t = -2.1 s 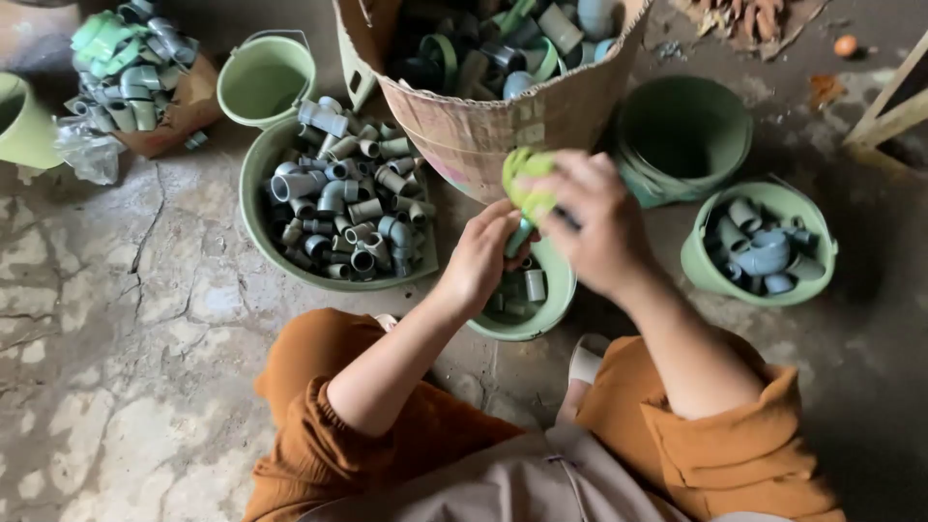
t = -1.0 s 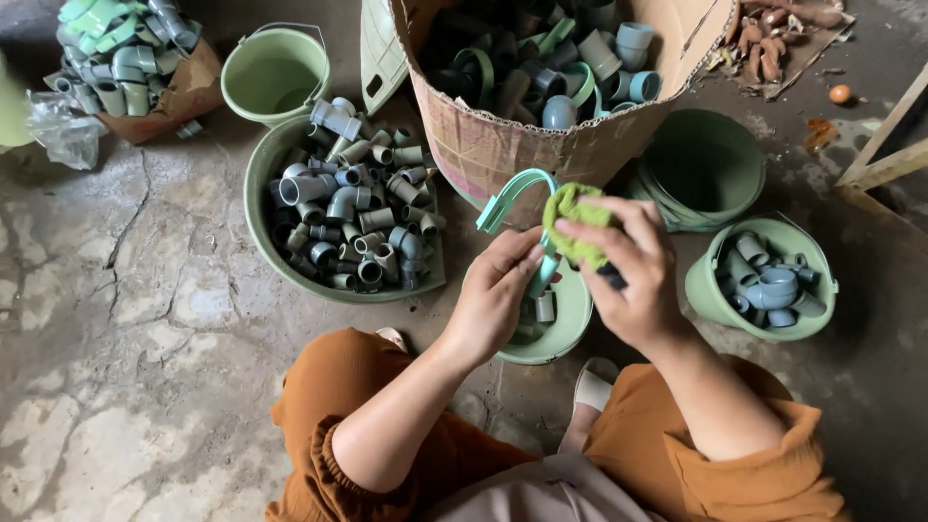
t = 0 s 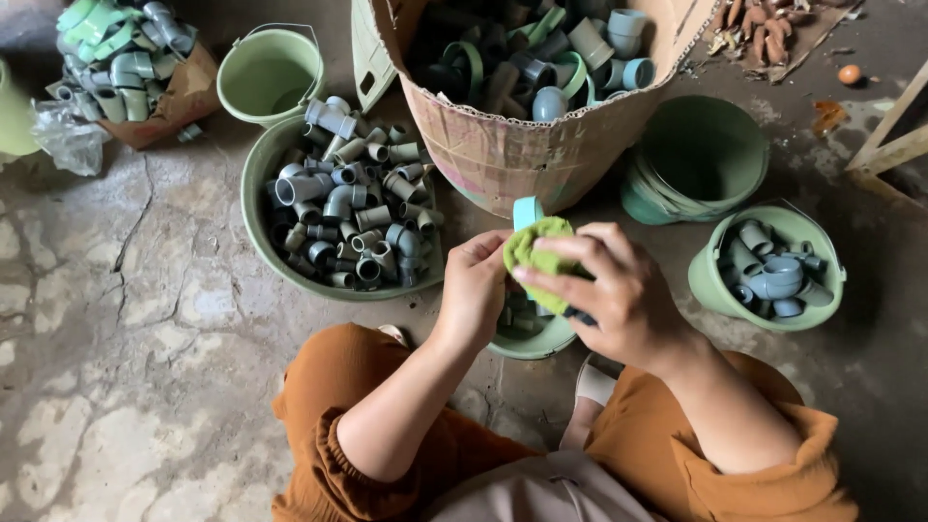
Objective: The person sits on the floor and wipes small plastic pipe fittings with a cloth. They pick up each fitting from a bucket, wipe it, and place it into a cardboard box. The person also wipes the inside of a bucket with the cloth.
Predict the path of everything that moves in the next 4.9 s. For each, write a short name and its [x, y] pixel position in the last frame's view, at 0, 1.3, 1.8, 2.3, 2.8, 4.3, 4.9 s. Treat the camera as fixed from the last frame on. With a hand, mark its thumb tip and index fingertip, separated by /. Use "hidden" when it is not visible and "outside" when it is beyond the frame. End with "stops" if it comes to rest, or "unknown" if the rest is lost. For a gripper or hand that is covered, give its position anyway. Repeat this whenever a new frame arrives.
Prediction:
yellow-green and dark grey cloth: [545, 264] [603, 232] [625, 231] [611, 246] [630, 235] [553, 254] [591, 312]
mint-green U-shaped pipe clamp: [528, 218] [523, 206] [569, 239] [551, 233] [514, 185] [466, 228] [565, 250]
left hand: [524, 236]/[537, 243] [509, 225]/[528, 235] [537, 252]/[530, 294] [511, 234]/[519, 278] [448, 199]/[457, 236] [450, 197]/[463, 201] [568, 259]/[539, 203]
right hand: [564, 289]/[526, 273] [595, 256]/[580, 219] [622, 238]/[606, 196] [603, 247]/[595, 212] [620, 219]/[625, 205] [544, 274]/[534, 250] [591, 272]/[570, 274]

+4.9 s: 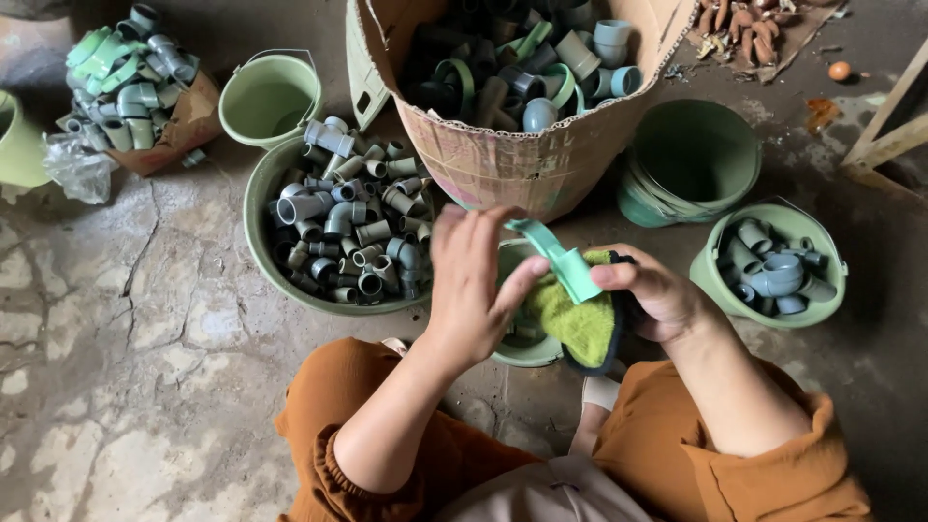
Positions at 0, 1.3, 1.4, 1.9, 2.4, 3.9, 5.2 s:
yellow-green and dark grey cloth: [581, 318] [569, 226] [553, 237] [521, 287] [518, 282] [610, 246] [644, 217]
mint-green U-shaped pipe clamp: [552, 257] [547, 300] [550, 294] [527, 287] [529, 277] [476, 83] [576, 69]
left hand: [554, 266]/[524, 212] [508, 239]/[536, 235] [509, 239]/[536, 231] [487, 230]/[521, 225] [485, 219]/[528, 213] [482, 59]/[473, 32] [527, 305]/[531, 298]
right hand: [579, 277]/[559, 280] [559, 245]/[547, 224] [546, 263]/[534, 243] [517, 316]/[499, 290] [519, 314]/[506, 295] [607, 244]/[599, 239] [649, 221]/[643, 231]

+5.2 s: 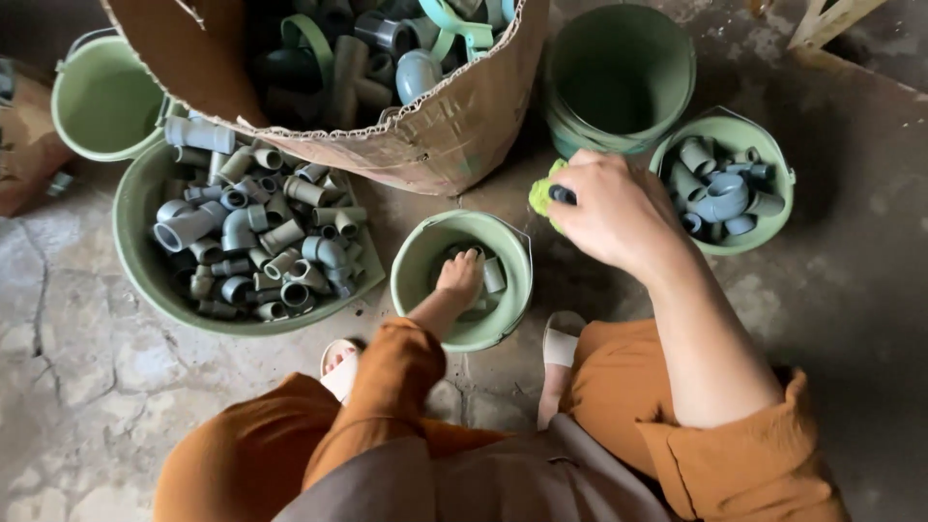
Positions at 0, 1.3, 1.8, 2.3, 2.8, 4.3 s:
yellow-green and dark grey cloth: [551, 194] [496, 223] [393, 284] [394, 293] [481, 230] [458, 259]
grey straight pipe coupling: [493, 276] [412, 232] [321, 296] [322, 277] [342, 281] [381, 280]
left hand: [476, 273]/[479, 264] [417, 239]/[406, 245] [332, 273]/[392, 258] [339, 255]/[391, 250] [307, 243]/[364, 207] [385, 250]/[394, 231]
right hand: [555, 202]/[554, 208] [483, 222]/[476, 197] [397, 329]/[366, 285] [402, 323]/[358, 308] [485, 259]/[457, 225] [419, 250]/[436, 248]

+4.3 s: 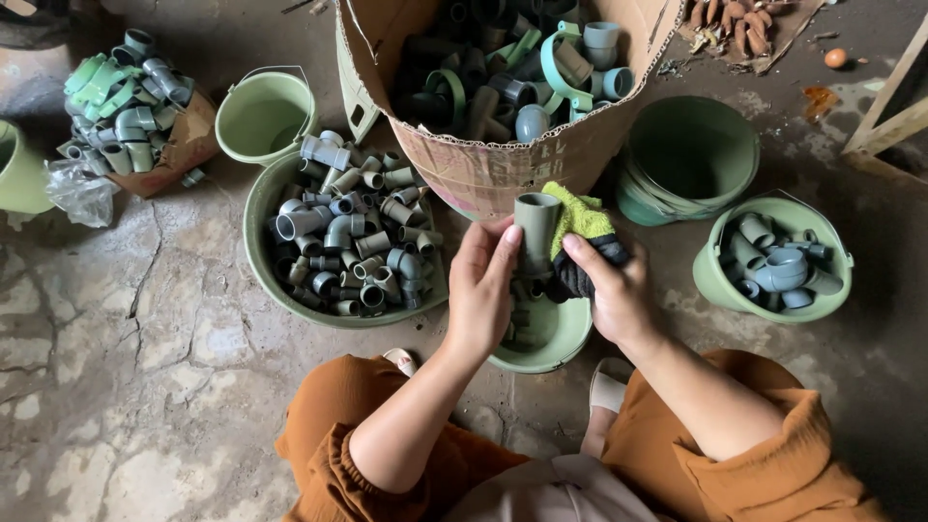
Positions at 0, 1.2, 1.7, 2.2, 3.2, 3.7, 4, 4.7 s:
yellow-green and dark grey cloth: [583, 238] [590, 235] [591, 236] [584, 239] [517, 272] [545, 237] [580, 246] [575, 224]
grey straight pipe coupling: [535, 233] [545, 225] [546, 226] [541, 234] [480, 221] [460, 203] [509, 239] [475, 219]
left hand: [520, 227]/[521, 219] [548, 250]/[522, 200] [557, 263]/[528, 207] [561, 279]/[525, 212] [461, 218]/[481, 223] [466, 208]/[468, 190] [512, 263]/[508, 213] [481, 212]/[475, 230]
right hand: [555, 225]/[563, 230] [578, 211]/[586, 228] [572, 210]/[583, 227] [573, 214]/[583, 232] [523, 305]/[513, 289] [544, 262]/[530, 235] [560, 275]/[552, 241] [573, 250]/[562, 222]

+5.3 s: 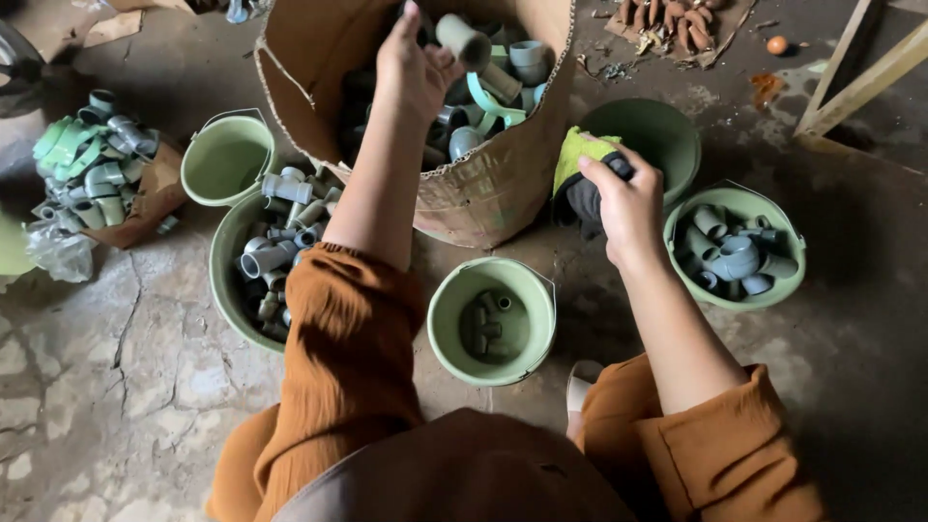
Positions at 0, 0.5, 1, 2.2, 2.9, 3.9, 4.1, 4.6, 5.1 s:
yellow-green and dark grey cloth: [587, 174] [605, 179] [605, 181] [483, 224] [411, 323] [430, 320] [461, 278] [458, 272] [431, 309]
dark grey pipe tee fitting: [483, 331] hidden hidden [474, 274] [364, 267] [377, 284] [393, 296] [400, 279] [370, 267]
left hand: [412, 6]/[423, 12] [539, 311]/[520, 329] [499, 366]/[501, 336] [447, 251]/[463, 240] [338, 261]/[368, 244] [367, 255]/[398, 263] [384, 257]/[418, 265] [425, 278]/[421, 256] [356, 257]/[410, 243]
right hand: [584, 160]/[584, 138] [606, 154]/[640, 147] [599, 163]/[601, 144] [482, 248]/[467, 223] [416, 350]/[385, 337] [433, 344]/[410, 321] [454, 296]/[445, 259] [454, 292]/[437, 255] [436, 332]/[411, 305]

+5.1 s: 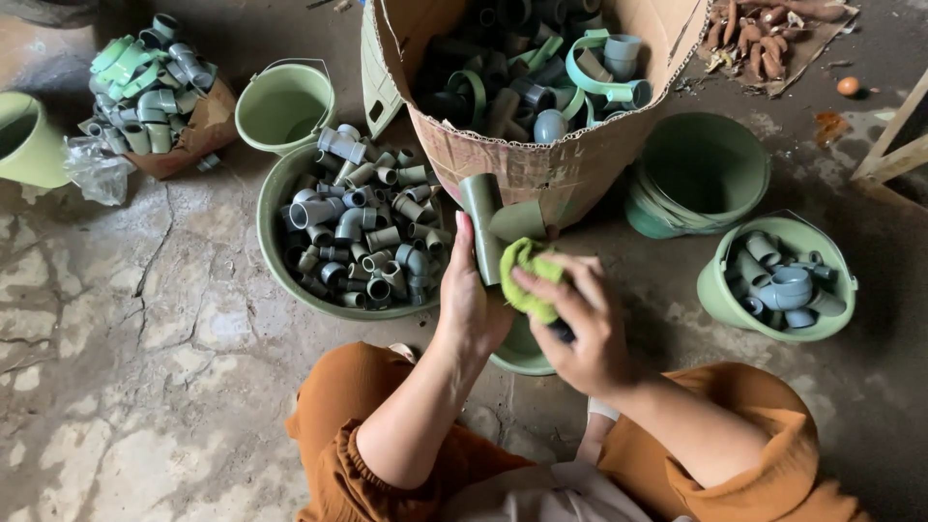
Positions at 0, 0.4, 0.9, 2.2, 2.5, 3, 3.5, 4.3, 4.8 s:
yellow-green and dark grey cloth: [532, 281] [544, 279] [581, 258] [546, 306] [585, 246] [556, 283] [554, 284] [586, 256] [552, 260]
dark grey pipe tee fitting: [494, 226] [502, 221] [523, 233] [504, 237] [557, 278] [510, 250] [517, 252] [534, 254] [506, 243]
left hand: [463, 217]/[515, 213] [490, 226]/[506, 225] [503, 218]/[533, 216] [483, 229]/[510, 245] [527, 255]/[543, 258] [477, 239]/[493, 222] [475, 238]/[490, 221] [503, 239]/[478, 237] [527, 239]/[524, 240]
right hand: [529, 306]/[517, 274] [538, 299]/[520, 267] [568, 273]/[559, 250] [554, 342]/[531, 325] [598, 272]/[567, 238] [537, 292]/[541, 261] [534, 277]/[534, 249] [565, 254]/[577, 258] [541, 288]/[542, 251]

